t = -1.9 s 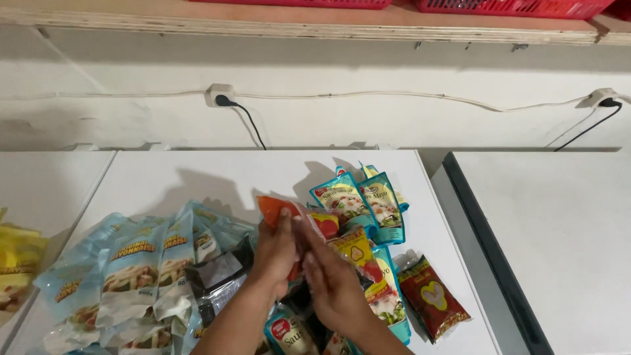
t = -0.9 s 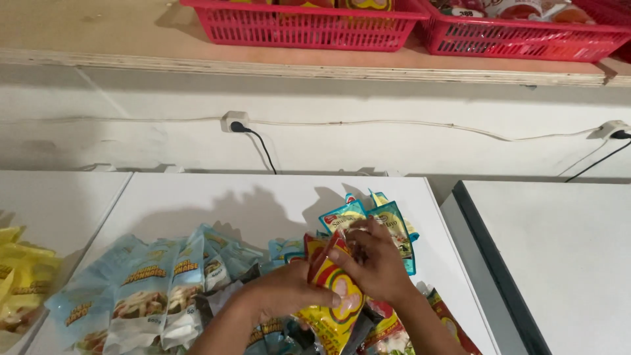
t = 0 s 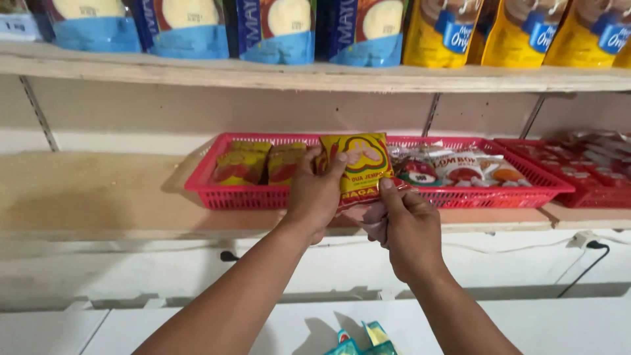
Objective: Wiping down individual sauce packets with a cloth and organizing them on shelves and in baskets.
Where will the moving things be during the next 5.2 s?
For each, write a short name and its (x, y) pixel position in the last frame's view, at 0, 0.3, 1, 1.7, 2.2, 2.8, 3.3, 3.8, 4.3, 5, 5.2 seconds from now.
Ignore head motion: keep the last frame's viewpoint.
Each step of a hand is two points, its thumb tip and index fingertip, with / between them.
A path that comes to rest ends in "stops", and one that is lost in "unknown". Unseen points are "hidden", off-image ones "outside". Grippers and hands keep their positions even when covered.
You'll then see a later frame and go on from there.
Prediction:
yellow chili sauce packet: (357, 170) (335, 129) (334, 144) (343, 132) stops
small pink cloth: (373, 219) (350, 169) (352, 163) hidden hidden hidden hidden hidden hidden hidden hidden
left hand: (344, 152)/(326, 144) (329, 125)/(308, 112) (332, 150)/(325, 132) outside outside outside outside outside outside (297, 342)/(315, 352) outside/(314, 351)
right hand: (391, 182)/(380, 208) (362, 143)/(350, 150) (363, 147)/(355, 144) outside outside outside outside outside outside outside outside

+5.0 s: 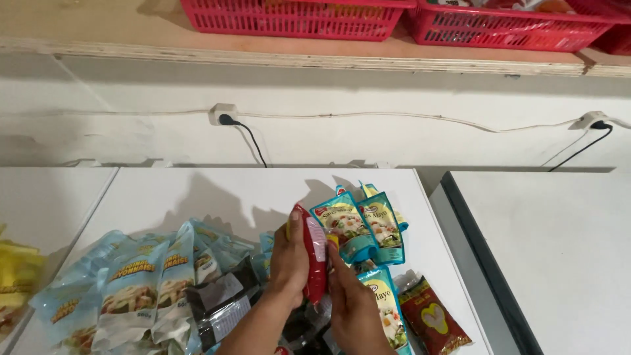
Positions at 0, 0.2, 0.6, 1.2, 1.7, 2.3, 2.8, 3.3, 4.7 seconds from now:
yellow tomato sauce packet: (314, 252) (335, 241) (319, 191) outside outside outside stops
yellow tomato sauce packet: (308, 260) (308, 260) (308, 260) (308, 260) (308, 260) (308, 260) (308, 260) (319, 259) (241, 297)
dark red soy sauce packet: (433, 317) (433, 317) hidden hidden hidden hidden (441, 326) (394, 299) hidden
small pink cloth: hidden hidden hidden hidden hidden (360, 130) hidden hidden (312, 298)
left hand: (294, 211)/(312, 224) (322, 228)/(311, 222) (302, 175)/(312, 177) outside outside (346, 108)/(340, 121) (369, 339)/(362, 287) (311, 267)/(273, 251) (270, 273)/(292, 274)
right hand: (335, 275)/(333, 243) (345, 252)/(339, 246) (340, 183)/(324, 191) (343, 13)/outside (327, 14)/outside (361, 130)/(357, 125) (416, 311)/(435, 294) (409, 312)/(384, 271) (296, 293)/(297, 256)

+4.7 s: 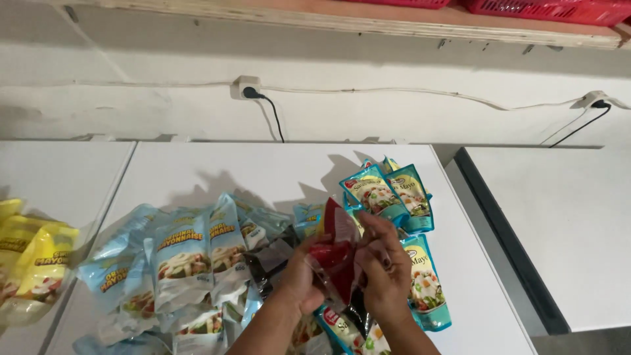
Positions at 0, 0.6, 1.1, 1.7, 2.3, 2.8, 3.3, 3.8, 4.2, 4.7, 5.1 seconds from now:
yellow tomato sauce packet: (335, 251) (347, 242) (332, 265) (339, 225) outside outside outside stops
dark red soy sauce packet: hidden hidden hidden hidden hidden hidden hidden (333, 263) (339, 259) (334, 243) (358, 259)
small pink cloth: (380, 258) (381, 236) (382, 222) (354, 163) outside outside outside hidden hidden hidden (380, 177)
left hand: (327, 239)/(345, 241) (332, 254)/(327, 224) (342, 262)/(338, 241) (328, 203)/(332, 208) outside outside outside (341, 268)/(318, 241) (340, 261)/(313, 235) (319, 234)/(335, 246) (343, 231)/(349, 239)
right hand: (362, 255)/(362, 221) (338, 235)/(332, 235) (372, 215)/(378, 202) (365, 175)/(365, 159) (387, 6)/outside (350, 20)/outside (390, 23)/outside (337, 261)/(333, 237) (351, 236)/(350, 238) (347, 251)/(338, 227) (380, 183)/(383, 163)

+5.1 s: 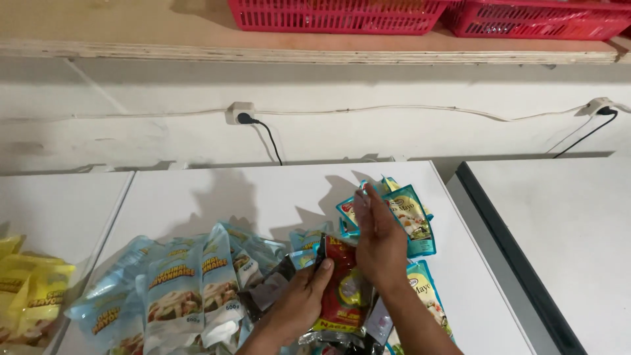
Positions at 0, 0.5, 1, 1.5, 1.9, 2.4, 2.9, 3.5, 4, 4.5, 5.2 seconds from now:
dark red soy sauce packet: (344, 289) (305, 151) outside outside stops
dark red soy sauce packet: (376, 323) hidden hidden hidden hidden (350, 289) (355, 320) (329, 293) (354, 283) (373, 302) (368, 235)
small pink cloth: (363, 202) (359, 179) hidden hidden hidden hidden (389, 292) (386, 281) (383, 274) (390, 259) (399, 239)
left hand: (328, 259)/(337, 264) (294, 132)/(318, 132) outside outside (287, 108)/(283, 110) (355, 316)/(329, 271) (347, 338)/(354, 311) (327, 287)/(349, 283) (342, 267)/(356, 274) (379, 308)/(367, 275) (351, 220)/(357, 219)
right hand: (363, 209)/(366, 187) (328, 186)/(336, 153) outside outside (321, 163)/(316, 154) (360, 285)/(375, 273) (389, 292)/(386, 268) (355, 326)/(326, 300) (376, 272)/(362, 262) (366, 234)/(356, 211) (383, 242)/(391, 226)

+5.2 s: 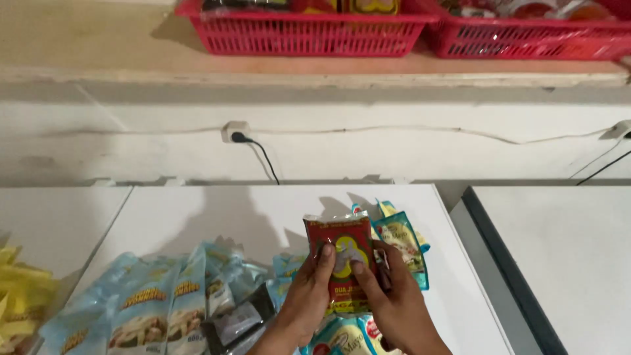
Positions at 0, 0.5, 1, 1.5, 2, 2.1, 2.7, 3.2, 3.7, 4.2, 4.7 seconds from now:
dark red soy sauce packet: (342, 261) (345, 33) outside stops
dark red soy sauce packet: (240, 323) hidden hidden hidden (262, 297) (269, 307) (330, 334) (325, 300) (321, 327) (356, 232) outside
small pink cloth: (381, 266) (397, 75) (356, 43) (335, 157) (288, 329) (298, 316) (350, 268) (354, 308) (376, 276) (404, 235) (466, 43)
left hand: (324, 246)/(338, 245) (341, 33)/outside outside (306, 153)/(301, 144) (267, 325)/(249, 282) (276, 328)/(253, 286) (318, 329)/(331, 323) (319, 314)/(305, 284) (341, 337)/(325, 304) (345, 230)/(343, 205) outside
right hand: (362, 269)/(374, 253) (384, 66)/(385, 22) (346, 14)/outside (320, 153)/(317, 145) (290, 319)/(292, 287) (298, 311)/(296, 281) (347, 274)/(345, 255) (352, 283)/(329, 279) (354, 271)/(343, 248) (384, 237)/(389, 230) (435, 49)/(454, 44)

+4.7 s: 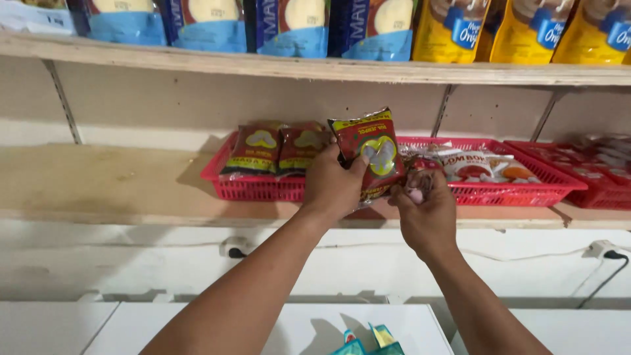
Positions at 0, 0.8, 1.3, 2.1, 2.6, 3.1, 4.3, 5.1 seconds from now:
dark red soy sauce packet: (370, 156) (356, 151) (356, 151) (356, 151) (356, 151) (356, 151) hidden hidden
small pink cloth: (418, 184) (417, 254) hidden hidden hidden hidden hidden outside
bunch of teal Saus Mayo pouches: (367, 347) (367, 347) outside outside (226, 354) outside outside outside
left hand: (366, 157)/(358, 150) (375, 239)/(371, 215) outside/(334, 350) outside/(331, 334) (227, 348)/(213, 308) outside outside outside/(326, 335)
right hand: (396, 187)/(410, 185) (395, 245)/(401, 239) outside/(408, 350) outside outside/(255, 336) outside outside outside

